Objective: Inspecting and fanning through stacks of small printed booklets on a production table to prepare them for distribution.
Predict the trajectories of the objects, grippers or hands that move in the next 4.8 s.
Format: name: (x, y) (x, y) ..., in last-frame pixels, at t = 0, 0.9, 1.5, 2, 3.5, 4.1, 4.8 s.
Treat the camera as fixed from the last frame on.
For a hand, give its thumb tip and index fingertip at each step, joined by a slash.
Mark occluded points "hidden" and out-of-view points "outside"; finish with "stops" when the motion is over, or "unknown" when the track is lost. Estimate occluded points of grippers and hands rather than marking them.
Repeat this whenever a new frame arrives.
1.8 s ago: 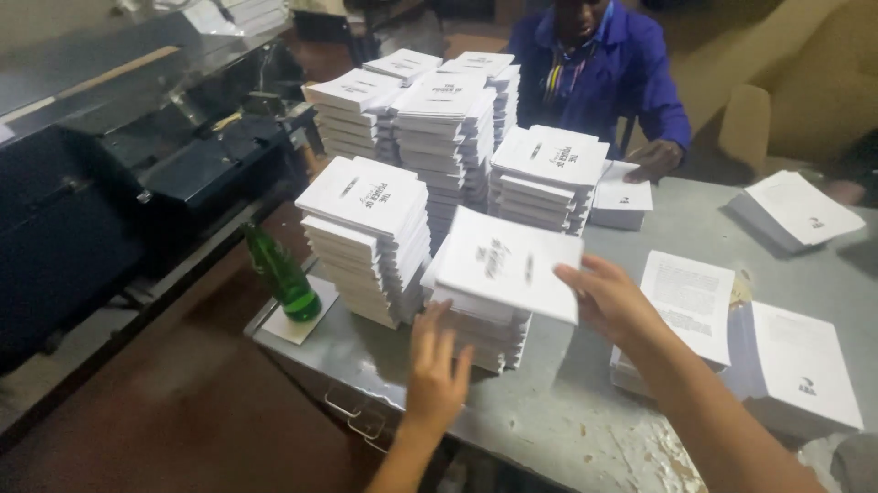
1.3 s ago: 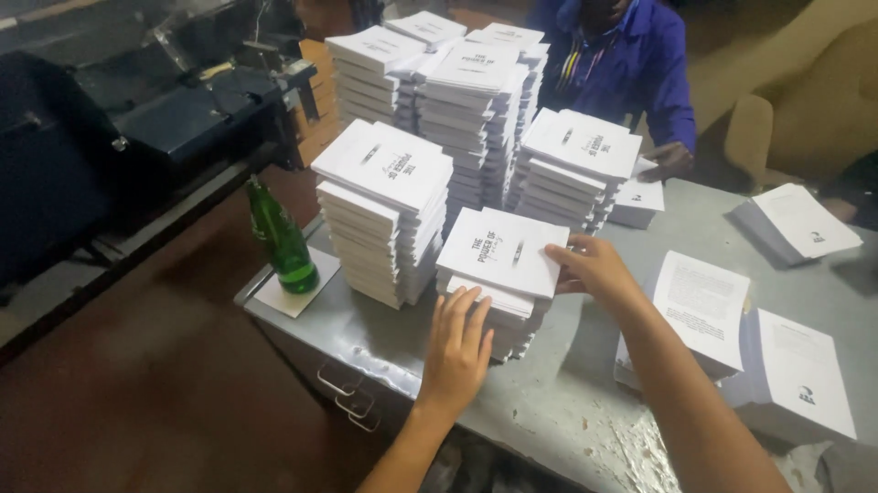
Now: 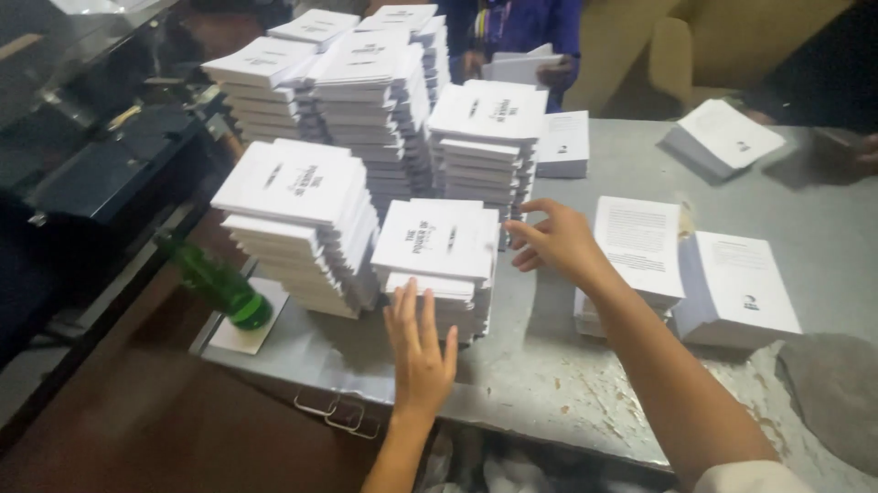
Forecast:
white booklet of printed text pages: (638, 244) (638, 244) (644, 251) (638, 269) (613, 289) (593, 401) (593, 401)
left hand: (454, 327)/(428, 289) (650, 231)/(676, 232) (661, 239)/(662, 245) (653, 256)/(668, 272) (637, 274)/(657, 282) (753, 311)/(777, 335) (760, 266)/(778, 274)
right hand: (509, 222)/(519, 210) (656, 244)/(665, 205) (702, 260)/(679, 240) (703, 275)/(685, 254) (692, 271)/(660, 248) (680, 408)/(673, 416) (756, 268)/(743, 245)

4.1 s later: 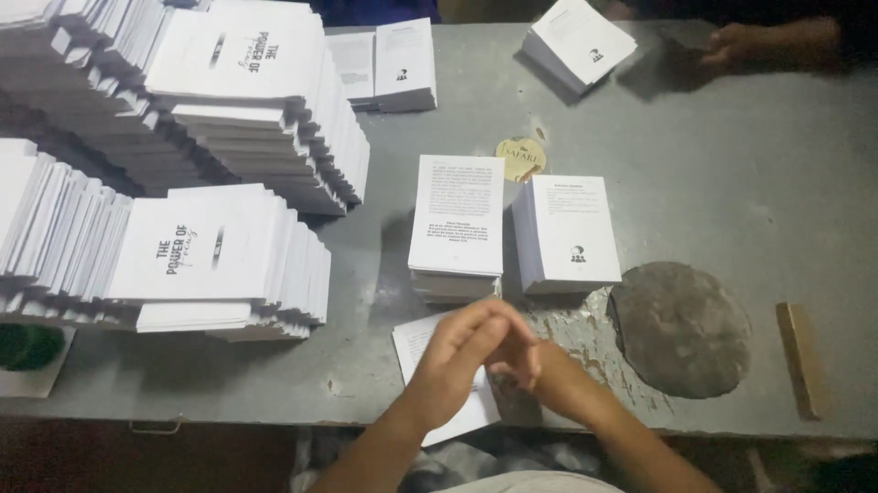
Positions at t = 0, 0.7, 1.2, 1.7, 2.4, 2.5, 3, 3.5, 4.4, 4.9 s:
white booklet of printed text pages: (436, 379) (436, 379) (436, 379) (436, 379) (436, 379) (436, 379) (436, 379) (449, 396) (450, 391) (455, 386)
bundle of printed pages with illustration: (575, 229) (575, 229) (583, 222) (580, 229) (589, 235) (591, 236) (560, 360) (515, 390) hidden hidden
left hand: (509, 326)/(533, 348) (583, 213)/(600, 218) (563, 218)/(597, 216) (562, 230)/(588, 227) (566, 241)/(588, 233) (570, 242)/(599, 238) (407, 432)/(414, 471) (436, 456)/(439, 445) (402, 419)/(386, 402) (383, 416)/(384, 403)
right hand: (511, 366)/(507, 373) (587, 208)/(578, 182) (612, 220)/(616, 212) (610, 220)/(611, 210) (597, 233)/(608, 202) (608, 236)/(610, 225) (580, 338)/(571, 324) (531, 370)/(526, 366) (484, 403)/(476, 370) (484, 392)/(486, 369)

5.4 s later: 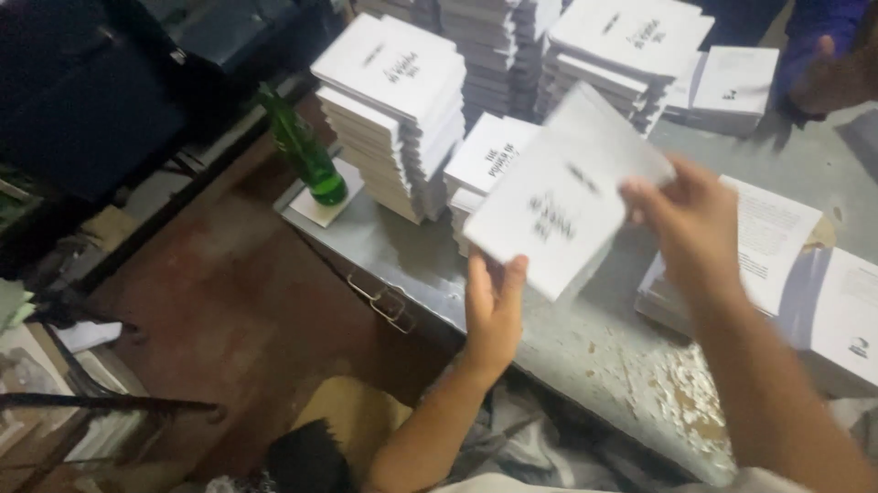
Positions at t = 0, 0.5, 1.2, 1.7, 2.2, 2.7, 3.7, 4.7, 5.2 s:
white booklet of printed text pages: (568, 192) (520, 159) (510, 164) stops
white booklet of printed text pages: (761, 246) (761, 246) (761, 246) (761, 246) (758, 234) (740, 258) (716, 275) (636, 382) (636, 382)
left hand: (515, 259)/(490, 229) (479, 236)/(469, 212) (470, 235)/(460, 210) (762, 243)/(770, 267) (791, 221)/(772, 253) (773, 223)/(763, 256) (752, 248)/(747, 264) outside outside
right hand: (626, 189)/(635, 170) (557, 139)/(573, 122) (677, 159)/(685, 121) (769, 233)/(796, 202) (784, 258)/(803, 238) (780, 261)/(798, 262) (794, 260)/(783, 251) outside outside

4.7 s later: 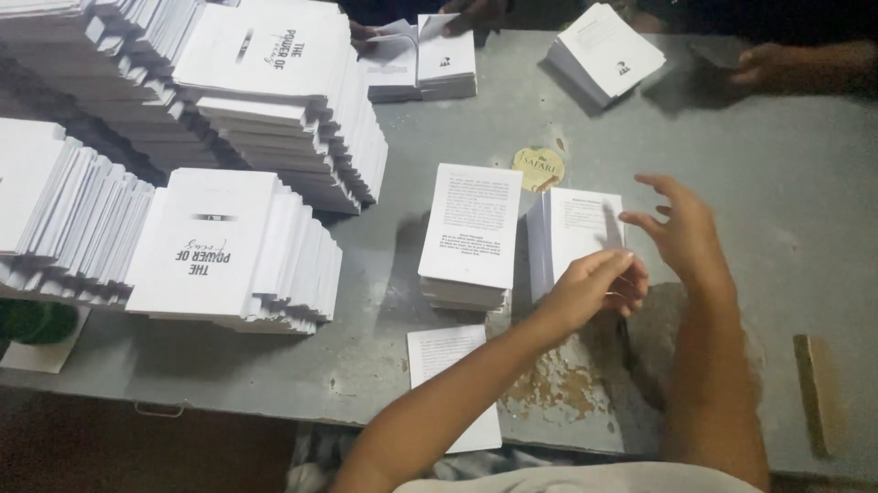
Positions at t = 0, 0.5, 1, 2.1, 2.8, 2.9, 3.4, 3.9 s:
bundle of printed pages with illustration: (587, 240) (587, 240) (597, 260) (597, 263) (596, 258) (595, 258) (594, 264) (742, 253)
left hand: (625, 255)/(640, 278) (596, 239)/(608, 248) (597, 255)/(584, 243) (589, 256)/(588, 248) (592, 254)/(591, 247) (588, 255)/(594, 252) (584, 266)/(590, 251) (527, 362)/(538, 387)
right hand: (625, 220)/(638, 183) (604, 228)/(617, 190) (609, 247)/(624, 260) (608, 265)/(630, 208) (618, 209)/(620, 189) (623, 209)/(622, 192) (638, 282)/(623, 262) (742, 293)/(767, 285)

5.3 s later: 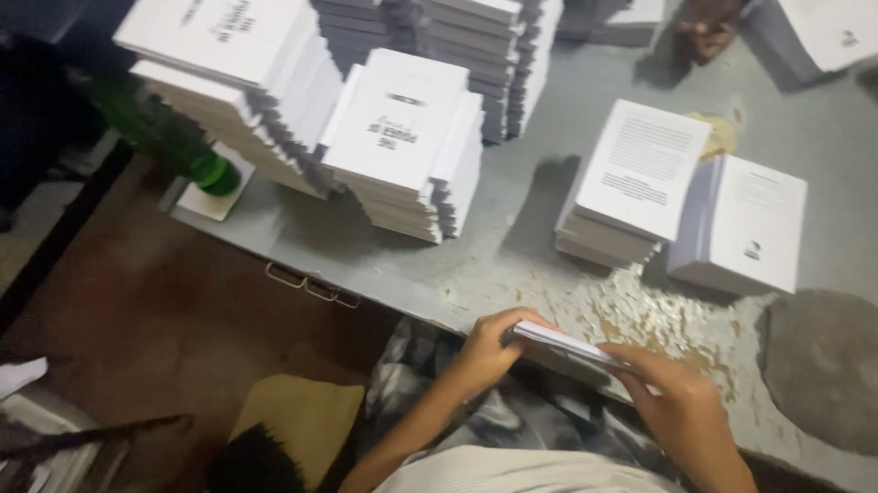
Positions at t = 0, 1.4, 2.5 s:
white booklet of printed text pages: (569, 346) (558, 262) (425, 105)
left hand: (542, 337)/(552, 331) (506, 329)/(497, 300) (455, 305)/(454, 295)
right hand: (617, 379)/(608, 349) (566, 292)/(575, 291) (419, 77)/(404, 63)

